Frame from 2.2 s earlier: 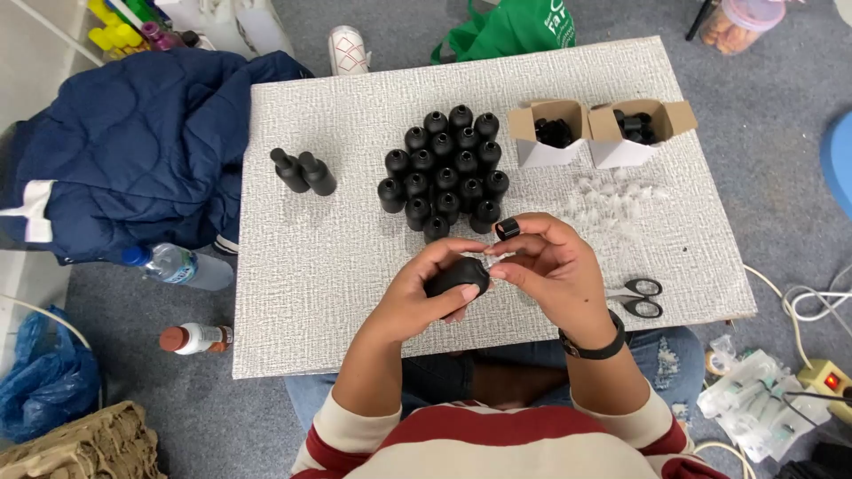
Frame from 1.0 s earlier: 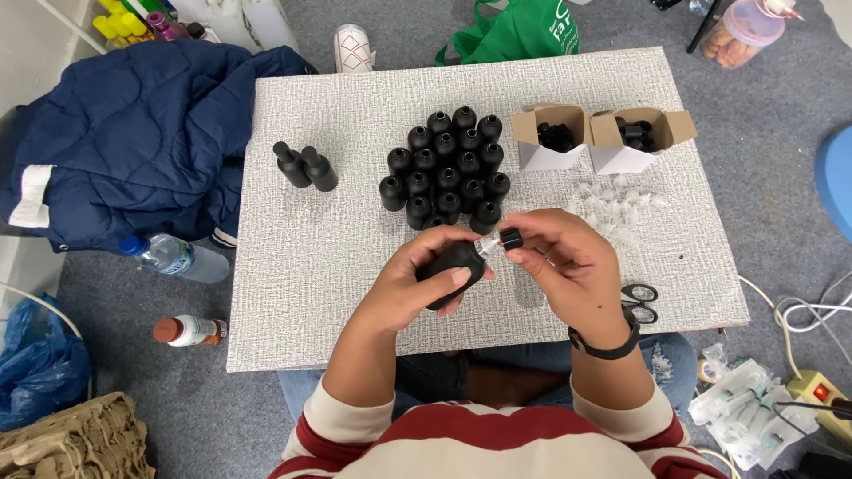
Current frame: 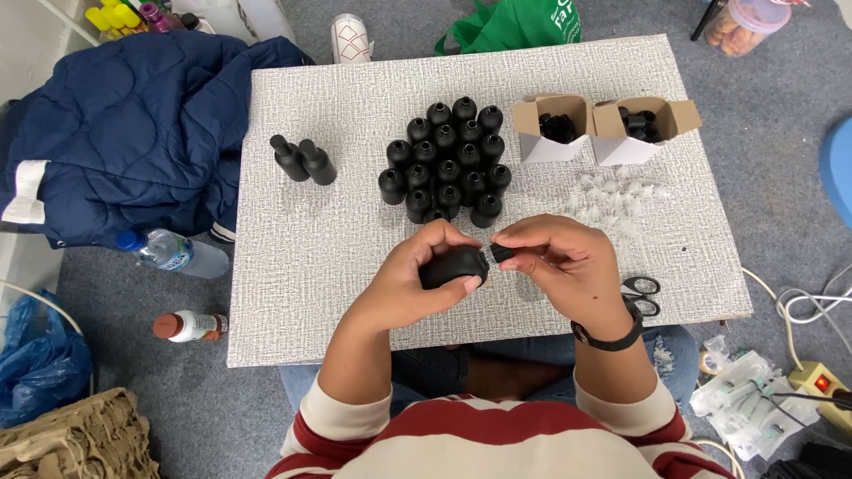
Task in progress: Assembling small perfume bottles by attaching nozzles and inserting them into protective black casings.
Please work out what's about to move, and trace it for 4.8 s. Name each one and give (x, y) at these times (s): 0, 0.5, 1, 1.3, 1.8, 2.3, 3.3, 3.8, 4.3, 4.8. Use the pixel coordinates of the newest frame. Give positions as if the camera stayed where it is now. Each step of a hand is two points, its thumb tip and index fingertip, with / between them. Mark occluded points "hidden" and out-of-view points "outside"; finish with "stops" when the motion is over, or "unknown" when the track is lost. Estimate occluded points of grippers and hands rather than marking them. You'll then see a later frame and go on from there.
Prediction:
small black perfume bottle: (454, 267) (456, 280) (457, 287) (460, 283) (458, 282) (453, 276) (462, 273) (462, 278) stops
small black collar cap: (502, 251) (501, 265) (502, 272) (505, 267) (539, 250) (519, 245) (519, 243) (507, 258) (503, 262) (502, 264)
left hand: (471, 282)/(476, 248) (473, 300)/(482, 248) (476, 310)/(482, 259) (476, 302)/(485, 255) (485, 300)/(491, 257) (477, 291)/(482, 246) (486, 284)/(490, 239) (482, 293)/(487, 253) (476, 297)/(482, 256) (474, 296)/(482, 259)
right hand: (507, 259)/(502, 239) (503, 285)/(530, 248) (508, 288)/(525, 265) (514, 275)/(522, 262) (545, 253)/(557, 254) (524, 251)/(536, 252) (527, 249)/(531, 240) (516, 268)/(513, 245) (510, 267)/(507, 252) (504, 269)/(504, 260)

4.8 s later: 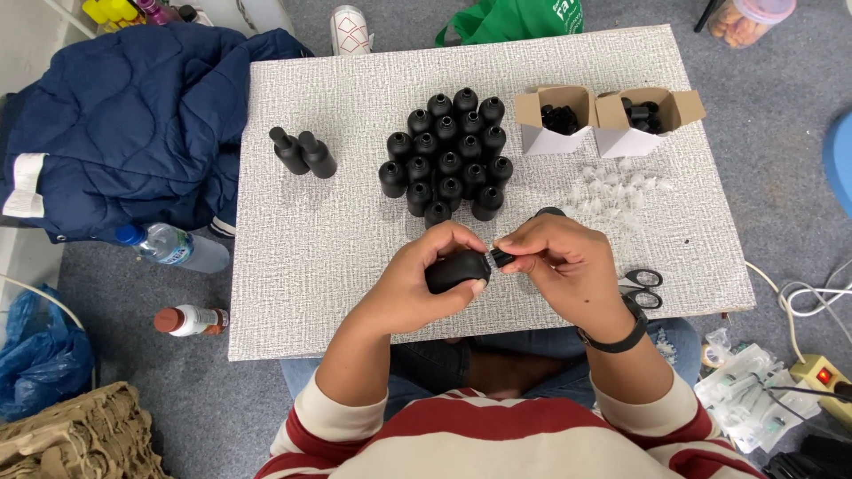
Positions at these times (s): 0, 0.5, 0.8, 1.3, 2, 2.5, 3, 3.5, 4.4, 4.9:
small black perfume bottle: (457, 271) (454, 271) (455, 274) (455, 266) (450, 272) (451, 266) (427, 266) (435, 270) stops
small black collar cap: (503, 257) (500, 261) (499, 264) (498, 250) (493, 257) (489, 243) (462, 238) (475, 252) hidden hidden
black cylindrical pressing tool: (549, 214) (549, 214) (549, 214) (549, 214) (549, 214) (538, 224) (532, 230) (543, 233) (522, 259) (529, 267)
left hand: (475, 289)/(482, 252) (473, 292)/(481, 252) (471, 293)/(481, 253) (474, 277)/(485, 242) (465, 280)/(478, 254) (467, 267)/(482, 238) (439, 264)/(455, 233) (448, 281)/(465, 247) (437, 284)/(448, 251) (461, 250)/(457, 243)
right hand: (505, 261)/(505, 252) (500, 265)/(501, 261) (500, 266)/(499, 264) (504, 254)/(498, 236) (498, 254)/(479, 245) (490, 245)/(479, 227) (525, 245)/(528, 204) (554, 232)/(556, 204) (520, 288)/(512, 229) (507, 301)/(513, 231)

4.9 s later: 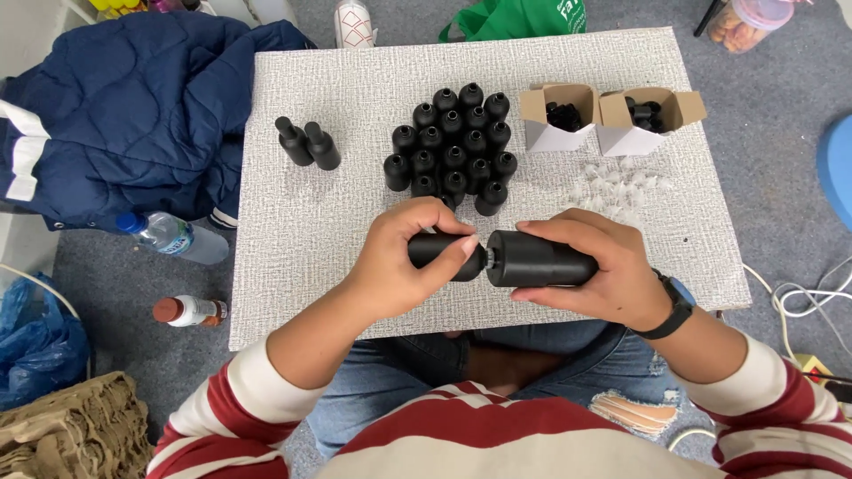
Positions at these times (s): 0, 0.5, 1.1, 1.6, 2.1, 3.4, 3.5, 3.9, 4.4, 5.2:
small black perfume bottle: (445, 255) (448, 263) (446, 253) (444, 253) (446, 256) (462, 279) (464, 276) (465, 270) stops
left hand: (471, 242)/(467, 236) (476, 249)/(471, 242) (477, 243)/(473, 233) (475, 246)/(472, 234) (475, 259)/(476, 240) (481, 307)/(474, 263) (483, 300)/(478, 258) (481, 297)/(459, 278) (475, 288)/(463, 270) (473, 298)/(479, 244)
right hand: (515, 294)/(523, 225) (524, 298)/(529, 235) (525, 297)/(527, 233) (520, 283)/(515, 239) (528, 273)/(504, 264) (528, 301)/(542, 246) (531, 296)/(549, 243) (527, 308)/(547, 242) (523, 306)/(545, 276) (533, 312)/(530, 267)

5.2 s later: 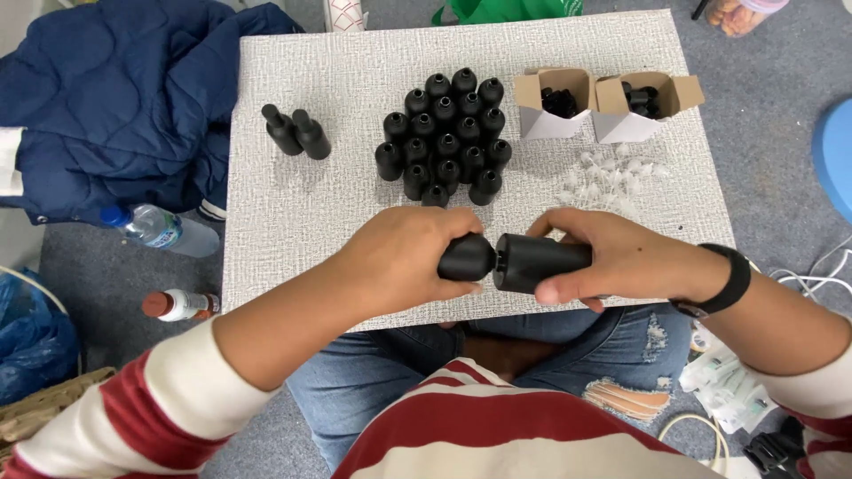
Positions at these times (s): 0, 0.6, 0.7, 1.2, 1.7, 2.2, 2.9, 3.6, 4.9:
small black perfume bottle: (462, 258) (455, 270) (461, 284) (474, 295) (481, 290) (470, 294) (449, 251) (457, 188) (508, 197)
black cylindrical pressing tool: (543, 265) (523, 251) (526, 267) (540, 284) (544, 285) (527, 291) (511, 280) (487, 260) (511, 284)
left hand: (468, 291)/(474, 235) (467, 311)/(461, 271) (481, 324)/(472, 312) (480, 327)/(469, 292) (474, 321)/(471, 281) (473, 326)/(470, 276) (455, 248)/(443, 234) (444, 120)/(462, 148) (564, 122)/(499, 169)
right hand: (530, 305)/(526, 258) (542, 262)/(533, 220) (542, 263)/(540, 234) (525, 306)/(537, 251) (531, 311)/(536, 256) (516, 332)/(516, 270) (501, 305)/(504, 264) (470, 293)/(477, 240) (510, 292)/(494, 278)

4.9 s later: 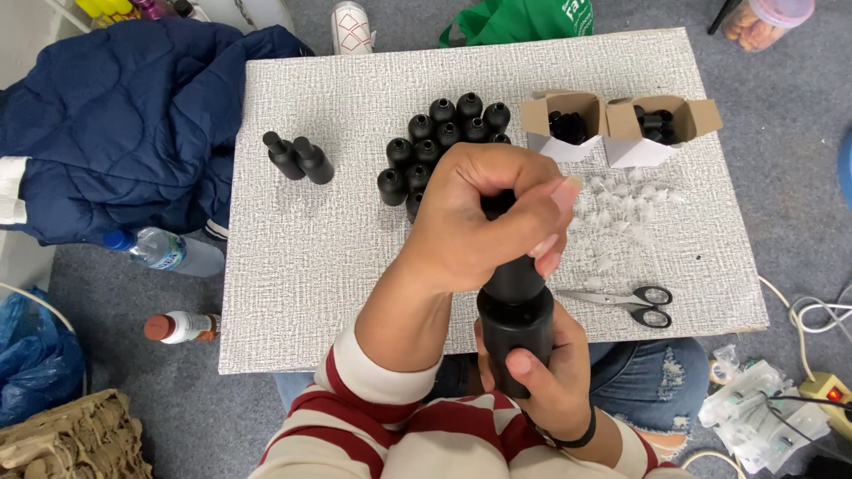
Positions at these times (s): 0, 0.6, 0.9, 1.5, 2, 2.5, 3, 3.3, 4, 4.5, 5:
small black perfume bottle: (511, 266) (501, 267) (494, 275) (494, 294) (464, 317) (438, 347) (455, 346) (461, 298) (464, 294) (461, 292) (446, 288)
black cylindrical pressing tool: (516, 341) (510, 344) (508, 357) (511, 381) (519, 353) (508, 359) (505, 338) (518, 291) (526, 288) (519, 291) (531, 280)
left hand: (574, 187)/(502, 233) (559, 197)/(494, 239) (551, 206)/(492, 248) (542, 228)/(476, 264) (465, 294)/(498, 279) (446, 359)/(460, 341) (460, 376)/(452, 338) (466, 330)/(454, 298) (462, 321)/(457, 289) (446, 311)/(453, 278) (462, 332)/(458, 279)
right hand: (515, 355)/(499, 330) (522, 352)/(478, 333) (533, 360)/(461, 328) (562, 360)/(473, 377) (528, 358)/(501, 343) (504, 383)/(487, 339) (496, 353)/(509, 320) (508, 321)/(516, 259) (508, 316)/(521, 256) (495, 334)/(507, 270) (537, 311)/(532, 258)

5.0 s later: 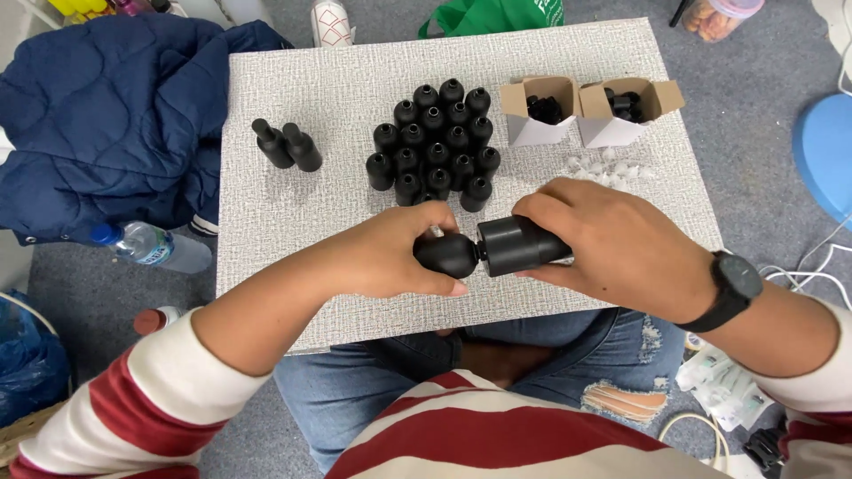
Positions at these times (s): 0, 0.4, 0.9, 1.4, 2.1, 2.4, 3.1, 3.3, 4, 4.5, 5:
small black perfume bottle: (446, 254) (457, 281) (468, 280) (462, 268) (447, 223) (437, 218) (461, 202) (446, 205) (453, 244) (445, 251) (442, 248)
black cylindrical pressing tool: (523, 243) (521, 271) (530, 272) (533, 255) (543, 241) (508, 265) (499, 273) (492, 272) (486, 299) (480, 321) (489, 318)
left hand: (463, 292)/(456, 247) (486, 316)/(465, 308) (476, 310)/(462, 277) (477, 307)/(468, 245) (441, 191)/(438, 189) (397, 177)/(408, 173) (434, 161)/(456, 150) (426, 168)/(445, 150) (440, 153)/(463, 222) (448, 147)/(445, 221) (438, 155)/(440, 227)
right hand: (529, 273)/(523, 223) (516, 314)/(520, 240) (516, 311)/(519, 241) (515, 301)/(521, 245) (524, 275)/(544, 209) (489, 288)/(513, 234) (499, 293)/(512, 250) (487, 293)/(505, 247) (473, 322)/(493, 272) (499, 328)/(458, 298) (530, 300)/(447, 314)

